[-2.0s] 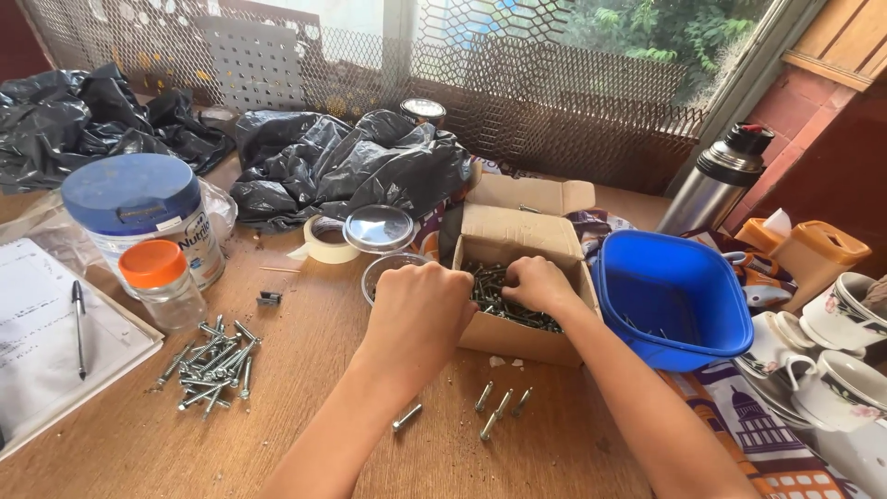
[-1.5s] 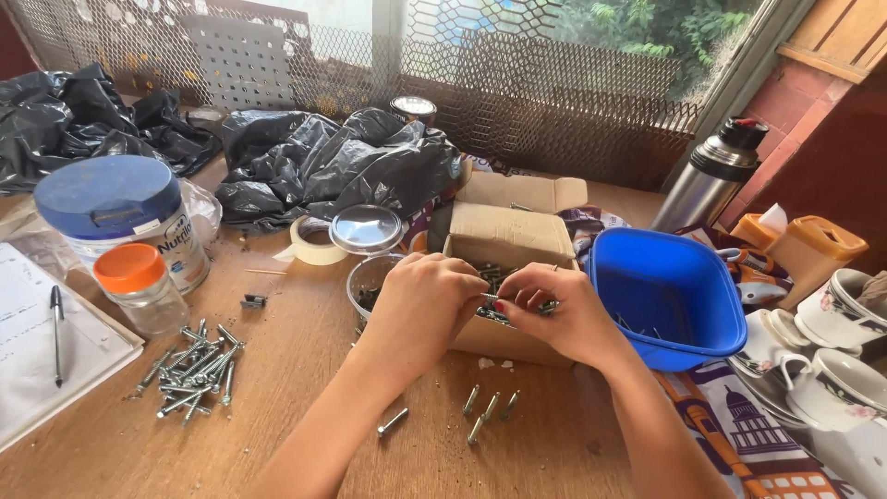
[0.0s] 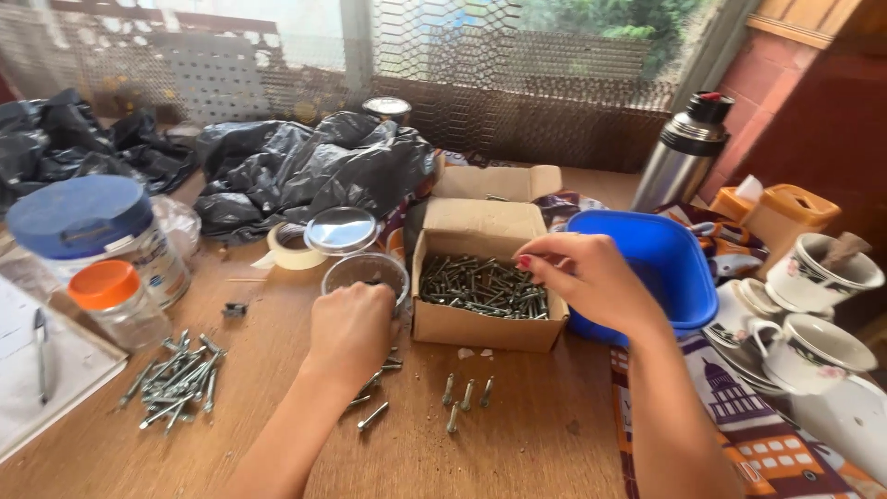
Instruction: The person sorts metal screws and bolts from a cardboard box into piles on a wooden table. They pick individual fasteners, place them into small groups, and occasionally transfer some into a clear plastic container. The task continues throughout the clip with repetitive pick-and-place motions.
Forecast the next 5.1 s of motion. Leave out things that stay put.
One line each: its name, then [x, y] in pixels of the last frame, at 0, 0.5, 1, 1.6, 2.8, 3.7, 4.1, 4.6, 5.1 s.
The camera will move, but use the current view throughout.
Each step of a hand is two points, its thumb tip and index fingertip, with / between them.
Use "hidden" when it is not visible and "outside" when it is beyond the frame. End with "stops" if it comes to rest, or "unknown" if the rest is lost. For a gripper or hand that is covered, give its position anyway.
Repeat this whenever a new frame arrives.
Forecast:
silver screw: hidden hidden hidden hidden [503, 367] [477, 418] stops
silver screw: hidden hidden hidden hidden hidden hidden hidden [296, 285] [191, 372]
left hand: [382, 322]/[376, 327] [435, 314]/[448, 311] [433, 349]/[451, 329] [429, 349]/[446, 335] [410, 285]/[424, 300] [433, 289]/[442, 295] [440, 268]/[448, 269] [326, 285]/[321, 265] [213, 362]/[223, 353]
right hand: [528, 265]/[518, 254] [502, 306]/[500, 302] [496, 326]/[494, 323] [491, 310]/[482, 313] [512, 354]/[502, 349] [491, 397]/[489, 402] [489, 403]/[485, 396] [511, 352]/[500, 337] [509, 351]/[498, 339]

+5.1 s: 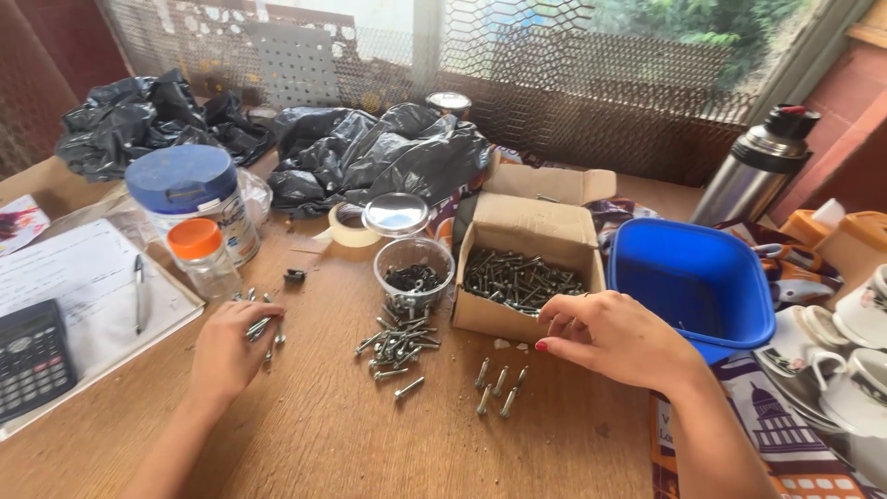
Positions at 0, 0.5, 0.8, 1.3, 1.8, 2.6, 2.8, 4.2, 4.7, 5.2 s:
silver screw: hidden hidden hidden hidden hidden hidden hidden hidden [473, 298] [424, 338]
left hand: [276, 321]/[285, 314] [448, 291]/[461, 284] [489, 276]/[496, 278] [490, 268]/[484, 273] [322, 274]/[320, 284] [257, 342]/[251, 353] [369, 354]/[368, 365] [422, 353]/[421, 351] [418, 338]/[421, 327] [422, 355]/[423, 337]
right hand: [550, 344]/[540, 332] [583, 312]/[575, 295] [575, 310]/[574, 297] [581, 312]/[580, 302] [573, 317]/[574, 303] [564, 325]/[565, 318] [557, 331]/[557, 328] [497, 271]/[502, 272] [477, 295]/[480, 287] [430, 348]/[430, 336]

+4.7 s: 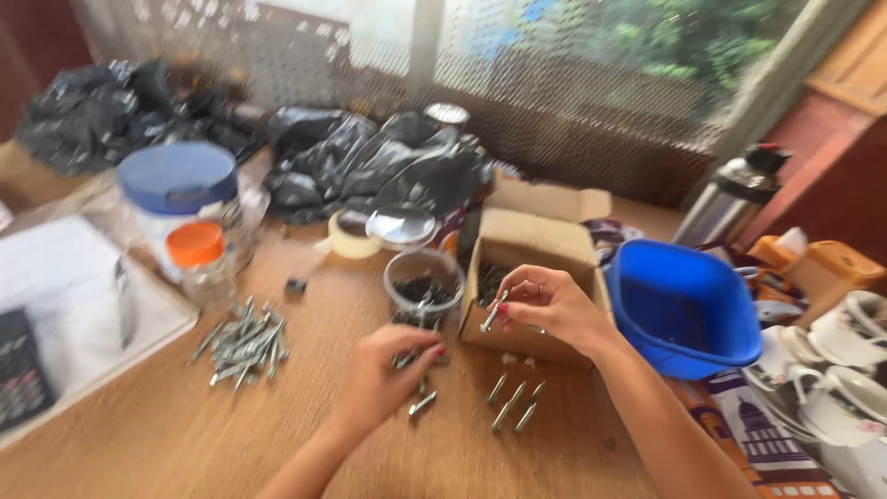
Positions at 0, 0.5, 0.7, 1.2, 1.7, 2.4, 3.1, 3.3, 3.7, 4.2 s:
silver screw: [493, 313] [445, 353] [365, 299] hidden hidden hidden hidden hidden hidden hidden
silver screw: hidden hidden hidden hidden hidden hidden [458, 362] [447, 372] [396, 341] hidden
left hand: [439, 353]/[443, 342] [443, 370]/[444, 352] [363, 314]/[375, 307] [233, 327]/[249, 324] [352, 312]/[346, 313] [413, 340]/[408, 334] [437, 360]/[442, 349] [439, 383]/[446, 361] [414, 352]/[415, 335] [407, 361]/[405, 357]
right hand: [498, 310]/[500, 302] [452, 363]/[451, 350] [492, 335]/[485, 316] [574, 295]/[570, 278] [555, 271]/[554, 263] [529, 287]/[528, 281] [469, 358]/[456, 350] [456, 372]/[445, 355] [500, 348]/[493, 331] [535, 327]/[528, 309]

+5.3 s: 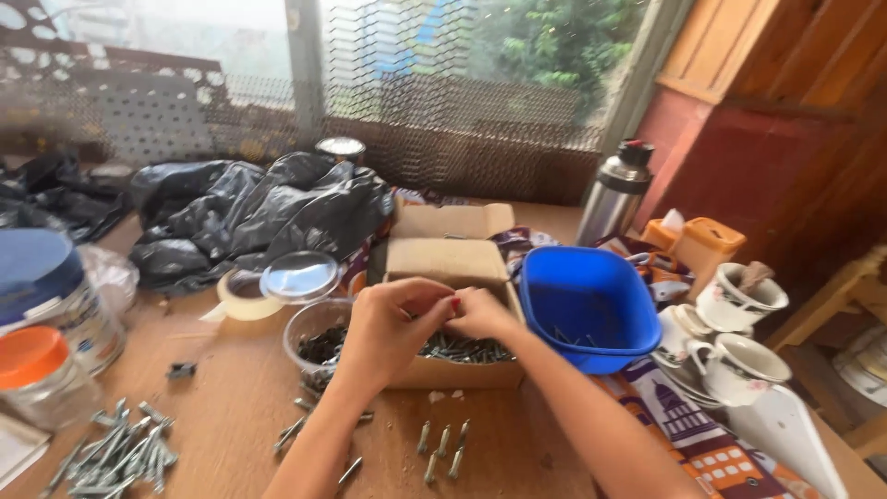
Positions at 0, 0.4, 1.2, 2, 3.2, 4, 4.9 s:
silver screw: hidden [449, 328] [494, 454] [475, 472] stops
silver screw: hidden hidden hidden hidden [440, 311] [483, 369] [479, 448]
left hand: [454, 302]/[459, 291] [436, 326]/[439, 311] [455, 386]/[448, 373] [432, 349]/[406, 358] [423, 358]/[419, 335] [454, 385]/[453, 379] [447, 383]/[442, 351]
right hand: [443, 325]/[450, 317] [454, 353]/[444, 334] [507, 438]/[500, 432] [498, 431]/[485, 440] [442, 312]/[437, 306] [512, 364]/[499, 354] [489, 438]/[479, 440]

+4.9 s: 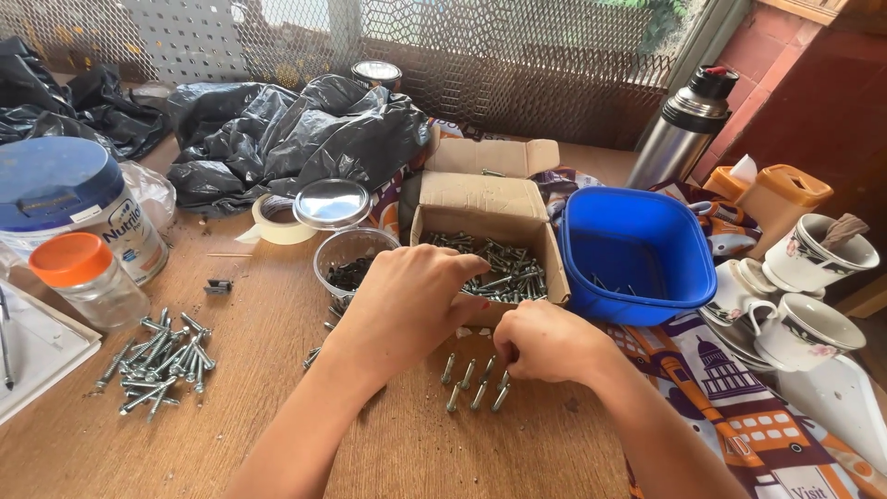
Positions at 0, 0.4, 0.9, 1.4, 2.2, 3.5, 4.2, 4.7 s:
silver screw: hidden hidden hidden [479, 260] [518, 388] [513, 401] stops
silver screw: hidden hidden hidden hidden hidden hidden [465, 281] [402, 330]
left hand: [477, 309]/[474, 278] [474, 300]/[471, 270] [462, 296]/[459, 267] [459, 292]/[454, 267] [471, 312]/[461, 292] [449, 298]/[446, 269] [450, 273]/[457, 269] [405, 308]/[400, 299]
right hand: [515, 370]/[505, 371] [529, 306]/[525, 302] [485, 265]/[487, 254] [487, 262]/[494, 254] [534, 376]/[526, 377] [497, 266]/[498, 262] [473, 290]/[465, 285] [488, 280]/[480, 271]

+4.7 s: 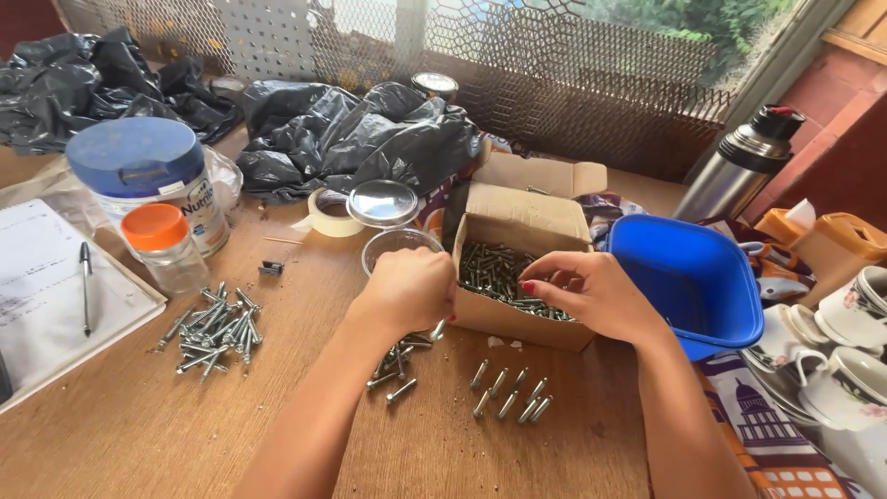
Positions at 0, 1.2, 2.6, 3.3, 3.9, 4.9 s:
silver screw: hidden hidden hidden [517, 252] [513, 272] [520, 268]
left hand: [445, 308]/[440, 299] [380, 299]/[378, 278] [459, 307]/[444, 299] [474, 278]/[471, 266] [478, 260]/[483, 257] [474, 261]/[472, 260]
right hand: [530, 289]/[522, 280] [535, 299]/[536, 290] [536, 300]/[537, 286] [545, 272]/[521, 260] [540, 292]/[513, 278] [533, 286]/[516, 271]

